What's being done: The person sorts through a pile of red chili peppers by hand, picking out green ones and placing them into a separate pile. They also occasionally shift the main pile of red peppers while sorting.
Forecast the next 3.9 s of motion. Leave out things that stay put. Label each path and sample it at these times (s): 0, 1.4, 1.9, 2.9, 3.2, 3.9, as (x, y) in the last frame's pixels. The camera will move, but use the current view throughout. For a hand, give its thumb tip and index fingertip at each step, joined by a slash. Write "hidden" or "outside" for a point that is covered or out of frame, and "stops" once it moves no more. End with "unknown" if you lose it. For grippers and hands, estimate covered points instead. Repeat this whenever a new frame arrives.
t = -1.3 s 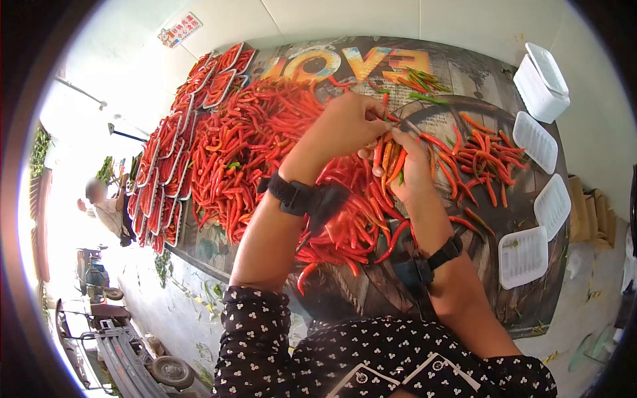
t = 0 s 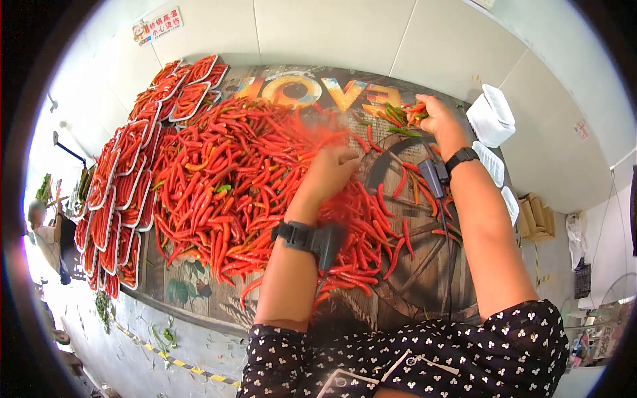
bunch of orange-red chili peppers: (416, 111) (390, 109) (414, 83) (390, 104) hidden hidden
green chili pepper: (223, 188) (223, 188) (223, 188) (223, 188) (223, 188) (231, 158)
right hand: (416, 94)/(414, 100) (398, 107)/(388, 101) (403, 79)/(405, 85) (402, 114)/(404, 99) (340, 114)/(336, 106) (239, 154)/(241, 147)

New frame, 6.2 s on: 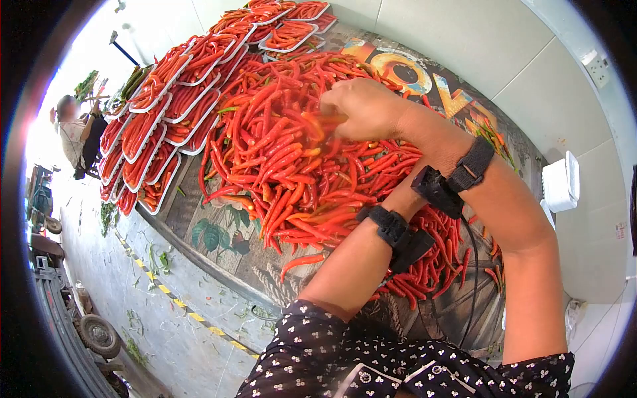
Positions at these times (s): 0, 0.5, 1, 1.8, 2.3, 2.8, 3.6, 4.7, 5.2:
small bunch of red and orange chili peppers: (326, 119) (322, 128) (369, 92) (361, 113) (332, 121) (337, 131) (357, 115) (432, 91) (527, 145)
right hand: (340, 129)/(332, 111) (319, 135)/(328, 123) (358, 86)/(362, 103) (370, 120)/(374, 118) (313, 118)/(315, 131) (353, 128)/(342, 119) (369, 123)/(358, 116) (427, 109)/(429, 104) (518, 154)/(520, 156)

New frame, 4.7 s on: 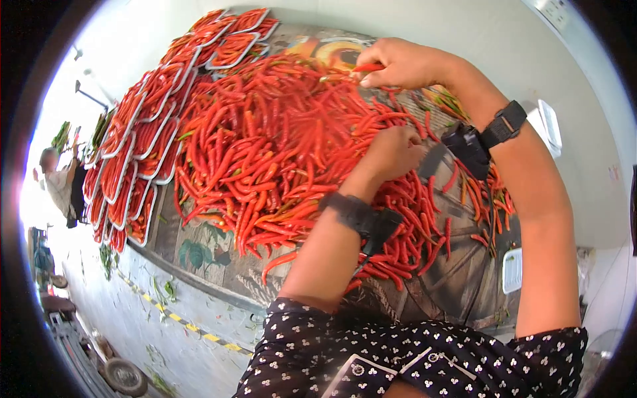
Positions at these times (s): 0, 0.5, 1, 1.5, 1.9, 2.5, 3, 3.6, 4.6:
large pile of red chili peppers: (289, 154) (289, 154) (289, 154) (289, 154) (289, 154) (305, 163) (307, 164) (311, 166) (331, 165)
small bunch of red and orange chili peppers: (366, 69) (490, 101) (482, 123) (491, 125) (465, 128) (438, 144) (450, 149) stops
left hand: (421, 151)/(417, 146) (420, 152)/(419, 148) (420, 152)/(420, 150) (431, 164)/(425, 158) (321, 107)/(310, 93) (315, 94)/(293, 64) (363, 152)/(366, 119) (351, 57)/(344, 50) (385, 89)/(390, 87)
right hand: (364, 87)/(368, 82) (482, 111)/(486, 113) (478, 133)/(478, 128) (490, 133)/(487, 125) (464, 113)/(452, 115) (436, 138)/(424, 136) (453, 137)/(442, 131) stops

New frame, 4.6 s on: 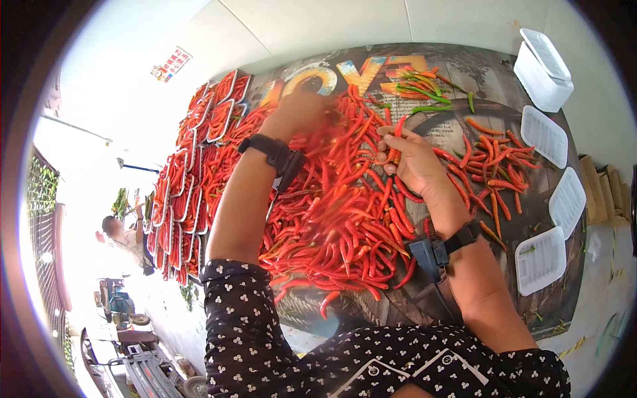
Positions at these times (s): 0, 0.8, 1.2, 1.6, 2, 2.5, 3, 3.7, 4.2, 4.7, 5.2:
handful of green and red chili peppers: hidden (299, 92) (324, 102) (348, 107) (331, 121) (353, 122) (337, 108) (320, 95) (365, 58) (390, 77) (398, 74)
left hand: (324, 112)/(332, 105) (303, 103)/(295, 105) (330, 107)/(324, 101) (350, 117)/(342, 113) (331, 130)/(322, 125) (352, 133)/(341, 135) (347, 126)/(341, 123) (326, 98)/(315, 97) (373, 60)/(363, 69) (375, 102)/(377, 93) (354, 50)/(353, 43)

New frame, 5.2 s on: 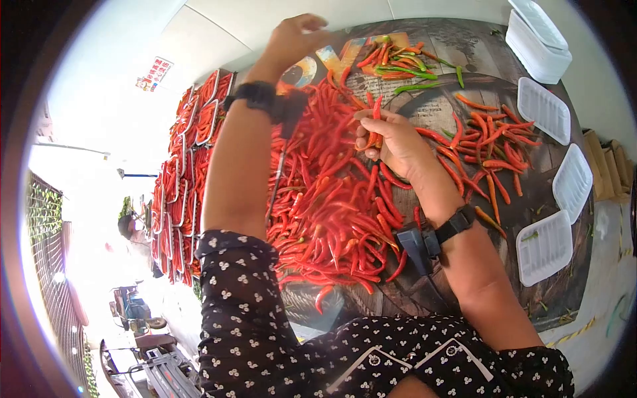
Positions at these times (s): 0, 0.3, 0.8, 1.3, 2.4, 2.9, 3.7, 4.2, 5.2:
large pile of red chili peppers: (314, 185) (314, 185) (314, 185) (300, 190) (289, 197) (296, 193) stops
left hand: (324, 35)/(324, 28) (276, 116)/(277, 107) (285, 133)/(284, 126) (279, 190)/(274, 179) (214, 148)/(211, 153) (238, 147)/(231, 155) (253, 131)/(254, 120) (252, 165)/(253, 149) (278, 176)/(271, 167)

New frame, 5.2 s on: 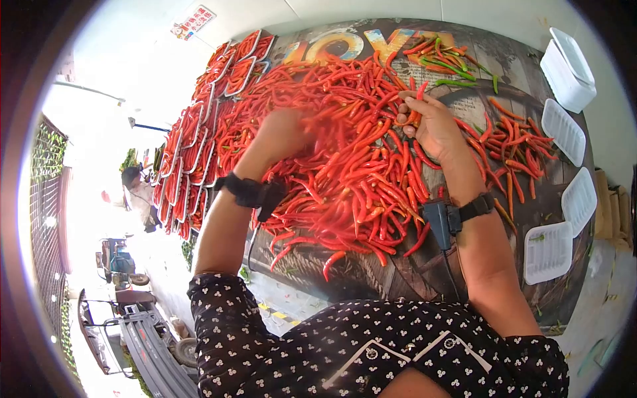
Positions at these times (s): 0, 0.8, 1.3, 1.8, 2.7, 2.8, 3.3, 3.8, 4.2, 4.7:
handful of orange-red chili peppers: hidden (292, 60) (290, 66) (304, 62) (269, 58) (277, 59) (291, 64) (360, 28) (429, 44) (429, 44)
left hand: (315, 132)/(308, 123) (291, 64)/(286, 61) (293, 77)/(288, 65) (305, 74)/(300, 71) (271, 66)/(266, 63) (279, 68)/(274, 66) (292, 68)/(284, 64) (370, 28)/(363, 34) (412, 24)/(411, 23) (296, 100)/(294, 92)

